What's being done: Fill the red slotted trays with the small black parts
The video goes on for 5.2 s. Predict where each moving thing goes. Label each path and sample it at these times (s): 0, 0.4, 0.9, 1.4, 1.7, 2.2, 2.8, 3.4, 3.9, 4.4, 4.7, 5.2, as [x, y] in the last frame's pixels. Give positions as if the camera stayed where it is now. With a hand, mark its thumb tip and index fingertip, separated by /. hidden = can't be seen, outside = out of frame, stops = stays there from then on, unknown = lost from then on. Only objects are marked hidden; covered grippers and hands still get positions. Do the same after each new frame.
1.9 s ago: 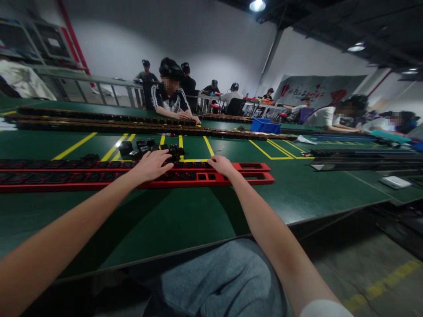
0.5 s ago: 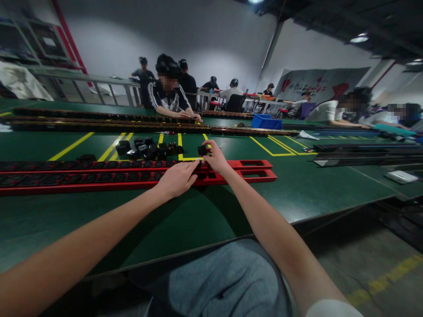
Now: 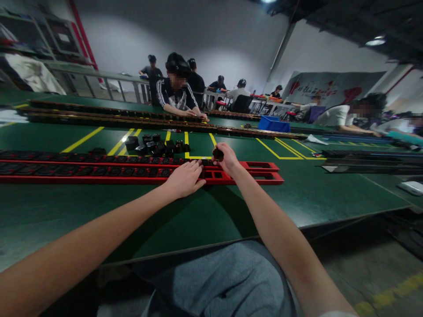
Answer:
small black plastic part: [217, 154] [214, 153] [217, 152] [212, 154] [206, 162] [203, 168] [203, 170] stops
right hand: [216, 144]/[218, 146] [210, 158]/[211, 149] [217, 159]/[214, 151] [212, 160]/[207, 152] [209, 164]/[205, 160] [206, 168]/[203, 165] [206, 171]/[205, 165] [207, 177]/[203, 169] [207, 179]/[203, 169] [209, 172]/[205, 169] stops

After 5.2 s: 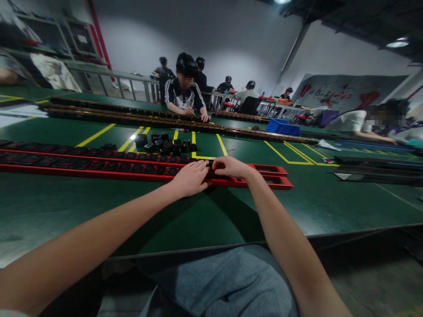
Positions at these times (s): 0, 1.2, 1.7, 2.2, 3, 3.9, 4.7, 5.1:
small black plastic part: hidden hidden hidden hidden [211, 151] [229, 149] [224, 155] [226, 155]
left hand: [210, 182]/[209, 169] [209, 182]/[208, 170] [209, 182]/[208, 170] [210, 181]/[210, 169] [212, 183]/[222, 176] stops
right hand: [217, 173]/[214, 172] [210, 171]/[211, 172] [210, 171]/[211, 172] [215, 174]/[217, 173] [209, 152]/[208, 150] [231, 154]/[223, 147] [227, 153]/[220, 150] [220, 157]/[220, 155]

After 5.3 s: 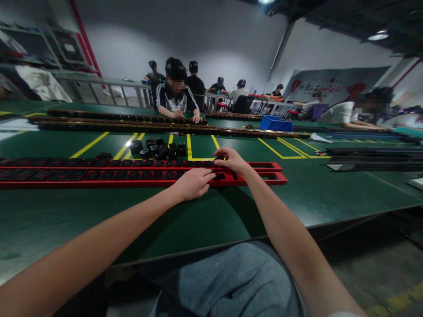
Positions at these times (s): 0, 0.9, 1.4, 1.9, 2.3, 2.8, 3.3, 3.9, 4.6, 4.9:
small black plastic part: [221, 158] [221, 169] [220, 170] [221, 171] stops
right hand: [214, 162]/[214, 157] [219, 176]/[216, 170] [220, 179]/[215, 172] [221, 180]/[216, 172] [220, 181]/[216, 172] [219, 176]/[216, 173] [221, 173]/[218, 173] [221, 174]/[222, 173] [225, 174]/[226, 172] [225, 173]/[225, 173]

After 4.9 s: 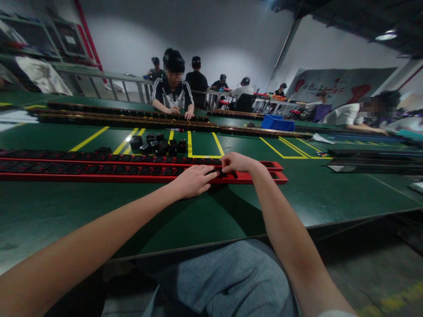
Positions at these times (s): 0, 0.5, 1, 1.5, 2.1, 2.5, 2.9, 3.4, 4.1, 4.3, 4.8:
left hand: [210, 184]/[218, 174] [210, 184]/[218, 174] [210, 184]/[217, 175] [209, 183]/[219, 174] [210, 183]/[218, 174] [209, 180]/[215, 176] [209, 178]/[215, 176] [210, 179]/[214, 174] [209, 178]/[209, 170] [209, 177]/[209, 168] [209, 178]/[206, 166]
right hand: [225, 172]/[225, 171] [225, 172]/[226, 171] [225, 172]/[226, 171] [224, 172]/[225, 170] [225, 173]/[225, 171] [224, 173]/[223, 172] [223, 173]/[223, 172] [224, 173]/[223, 172] [219, 161]/[218, 156] [217, 167]/[214, 159] [217, 167]/[213, 157]

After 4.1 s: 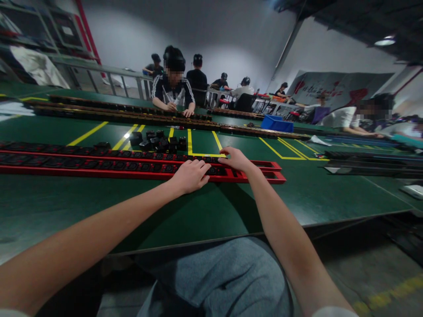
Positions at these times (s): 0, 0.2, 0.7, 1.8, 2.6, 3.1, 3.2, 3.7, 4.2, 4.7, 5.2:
right hand: [219, 160]/[218, 155] [216, 165]/[214, 158] [217, 166]/[213, 156] [216, 156]/[214, 159] [216, 159]/[213, 160] [215, 159]/[212, 160] [214, 159]/[212, 160] [213, 168]/[212, 160] stops

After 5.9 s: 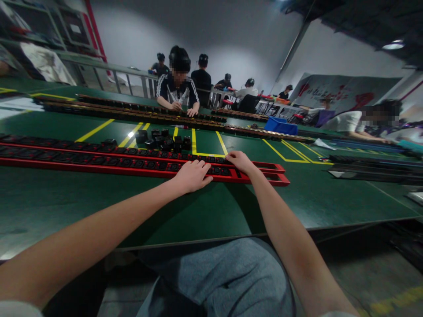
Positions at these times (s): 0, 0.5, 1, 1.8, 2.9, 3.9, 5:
long red slotted tray: [161, 154] [161, 154] [161, 155] [169, 153] stops
right hand: [226, 156]/[226, 161] [220, 160]/[221, 160] [218, 165]/[217, 158] [233, 163]/[233, 157] [213, 159]/[215, 164] [233, 150]/[235, 161] [210, 184]/[206, 169]

